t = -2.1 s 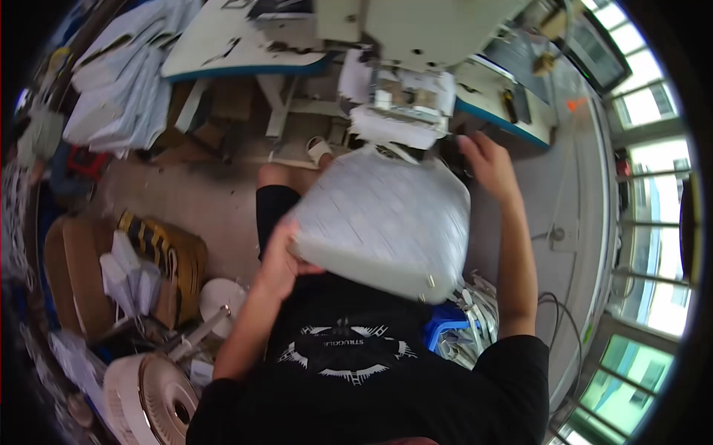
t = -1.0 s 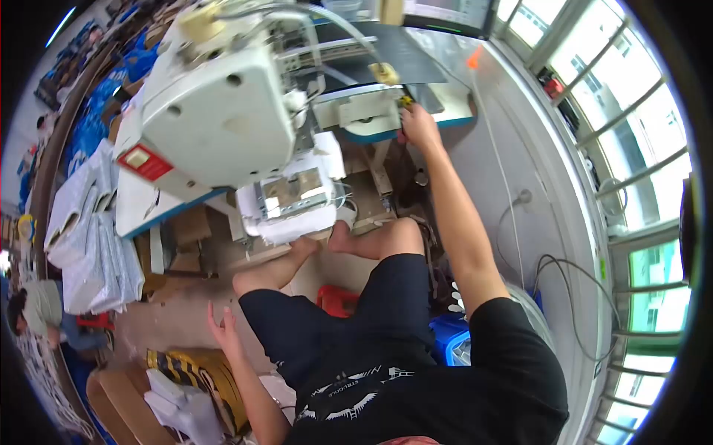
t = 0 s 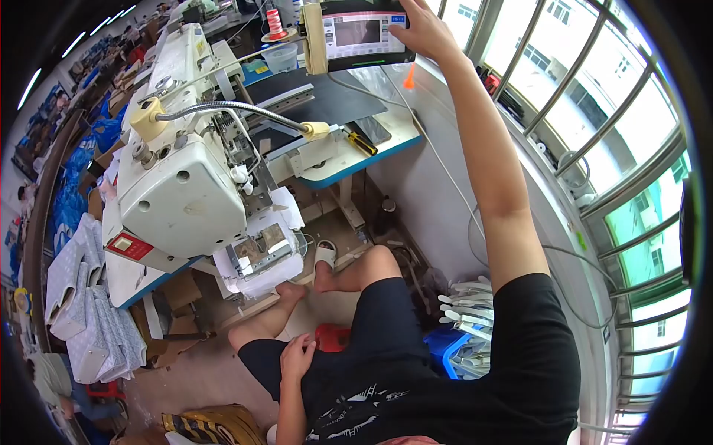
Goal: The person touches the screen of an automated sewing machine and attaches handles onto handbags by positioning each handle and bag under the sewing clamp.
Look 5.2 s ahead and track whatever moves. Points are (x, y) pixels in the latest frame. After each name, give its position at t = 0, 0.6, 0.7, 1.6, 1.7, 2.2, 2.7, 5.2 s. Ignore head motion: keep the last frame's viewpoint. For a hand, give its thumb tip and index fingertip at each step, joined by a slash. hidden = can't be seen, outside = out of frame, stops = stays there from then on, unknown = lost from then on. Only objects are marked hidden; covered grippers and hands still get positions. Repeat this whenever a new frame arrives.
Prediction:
right hand: (396, 27)/outside (393, 26)/outside (393, 26)/outside (394, 27)/outside (394, 27)/outside (393, 27)/outside (393, 27)/outside (520, 198)/(511, 167)

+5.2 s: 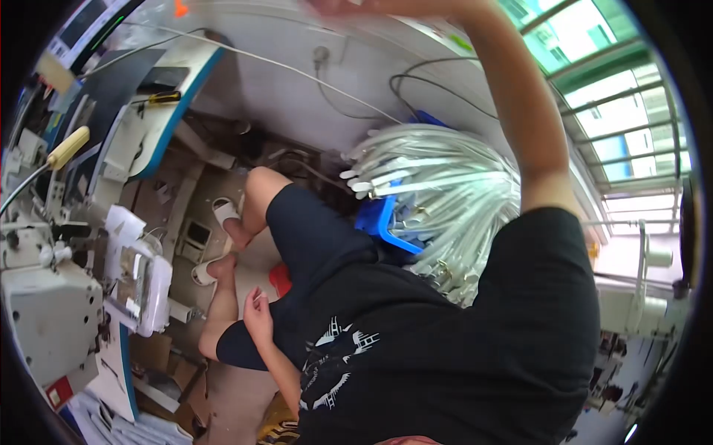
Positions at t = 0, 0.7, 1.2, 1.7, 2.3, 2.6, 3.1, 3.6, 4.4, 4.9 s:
white handle strap: hidden (578, 142) (344, 145) (171, 259) (86, 254) (83, 262) (78, 233) (105, 285) (99, 276) hidden
left hand: (263, 294)/(257, 287) (301, 259)/(293, 237) (388, 265)/(378, 229) (273, 318)/(277, 309) (167, 261)/(193, 249) (162, 268)/(187, 259) (174, 279)/(191, 269) (171, 297)/(145, 295) (165, 290)/(148, 296) (163, 289)/(145, 293)

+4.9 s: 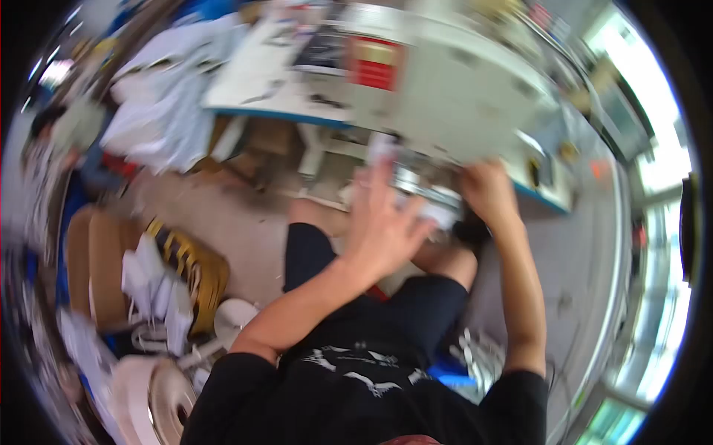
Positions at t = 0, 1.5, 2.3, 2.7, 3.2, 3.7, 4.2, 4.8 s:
white handle strap: hidden (502, 143) (498, 137) (481, 153) (500, 134) (466, 161) (468, 163) (493, 139)
white patterned handbag: hidden (319, 307) (372, 296) (370, 277) (368, 264) (369, 257) (373, 251) (379, 252)
left hand: (430, 223)/(420, 196) (250, 295)/(267, 283) (412, 287)/(422, 256) (423, 255)/(425, 205) (422, 244)/(413, 191) (429, 237)/(414, 193) stops
right hand: (460, 172)/(463, 172) (355, 319)/(331, 289) (488, 140)/(494, 124) (482, 146)/(486, 135) (475, 151)/(481, 145) (451, 148)/(453, 133) (454, 161)/(452, 148) (450, 163)/(447, 153)

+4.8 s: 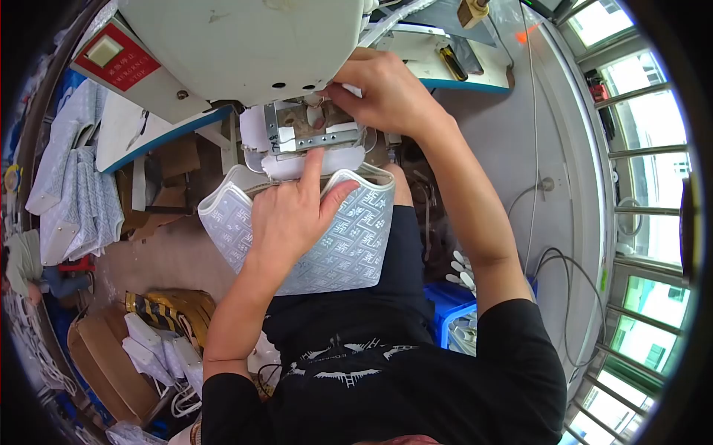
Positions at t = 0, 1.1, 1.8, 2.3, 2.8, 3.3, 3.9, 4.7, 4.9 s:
white handle strap: (368, 39) (397, 12) (313, 109) stops
white patterned handbag: (303, 231) (298, 241) (328, 266) (299, 236) (300, 236) (295, 235) stops
left hand: (352, 186)/(310, 150) (351, 190)/(311, 153) (288, 228)/(268, 214) (257, 156)/(235, 144) (260, 157)/(238, 147) (260, 154)/(234, 148) (266, 150)/(233, 156) stops
right hand: (331, 93)/(320, 85) (349, 122)/(335, 115) (390, 213)/(389, 209) (372, 137)/(380, 125) (368, 136)/(374, 120) (367, 130)/(375, 116) (373, 128)/(379, 116) stops

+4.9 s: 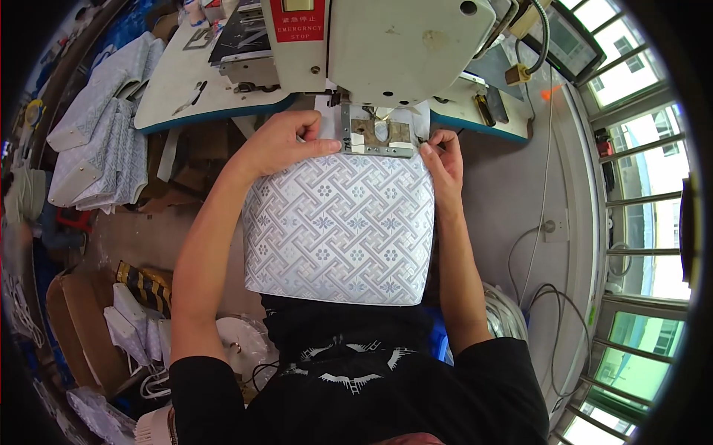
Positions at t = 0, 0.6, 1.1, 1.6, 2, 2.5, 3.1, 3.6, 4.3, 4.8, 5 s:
white handle strap: (382, 119) (451, 68) (449, 67) (385, 128) (439, 70) (383, 124) (385, 126) (382, 125) (400, 115) (381, 124) (380, 125)
white patterned handbag: (340, 228) (351, 222) (354, 219) (353, 217) (357, 217) (363, 215) (353, 220) (351, 220) (350, 215) (347, 216) (344, 213)
left hand: (337, 149)/(298, 143) (382, 169)/(375, 135) (396, 155)/(382, 122) (385, 153)/(373, 126) (380, 132)/(381, 120) (382, 131)/(382, 123) (377, 153)/(380, 134) (375, 158)/(378, 138) (383, 164)/(383, 136) (386, 176)/(380, 135) (385, 175)/(381, 134)
right hand: (422, 148)/(432, 142) (400, 97)/(401, 88) (395, 111)/(393, 101) (396, 124)/(392, 117) (418, 100)/(415, 90) (399, 64)/(401, 57) (394, 115)/(391, 113) (389, 117)/(383, 112) (405, 115)/(397, 108) (387, 120)/(384, 110) (381, 122)/(373, 100)

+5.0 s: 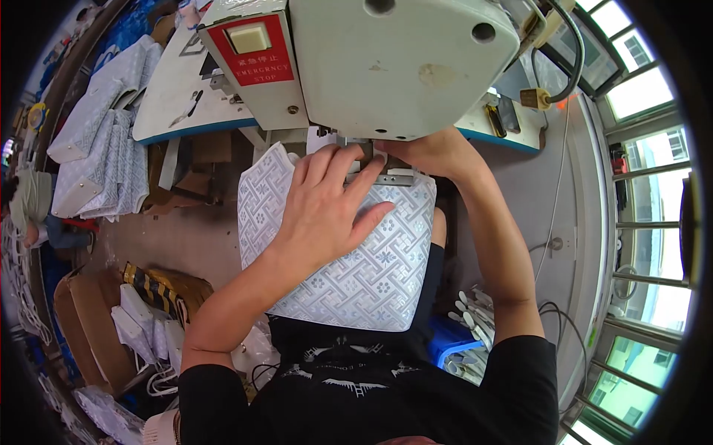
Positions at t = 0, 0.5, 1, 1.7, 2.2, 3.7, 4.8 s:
left hand: (382, 207)/(379, 163) (373, 189)/(371, 158) (374, 193)/(378, 167) (378, 199)/(372, 168) (375, 191)/(366, 165) (298, 210)/(301, 159) (265, 292)/(248, 258)
right hand: (380, 145)/(371, 120) (380, 147)/(371, 117) (386, 143)/(371, 114) (404, 158)/(396, 145) (397, 152)/(405, 150) (403, 153)/(403, 145) (473, 168)/(449, 159)

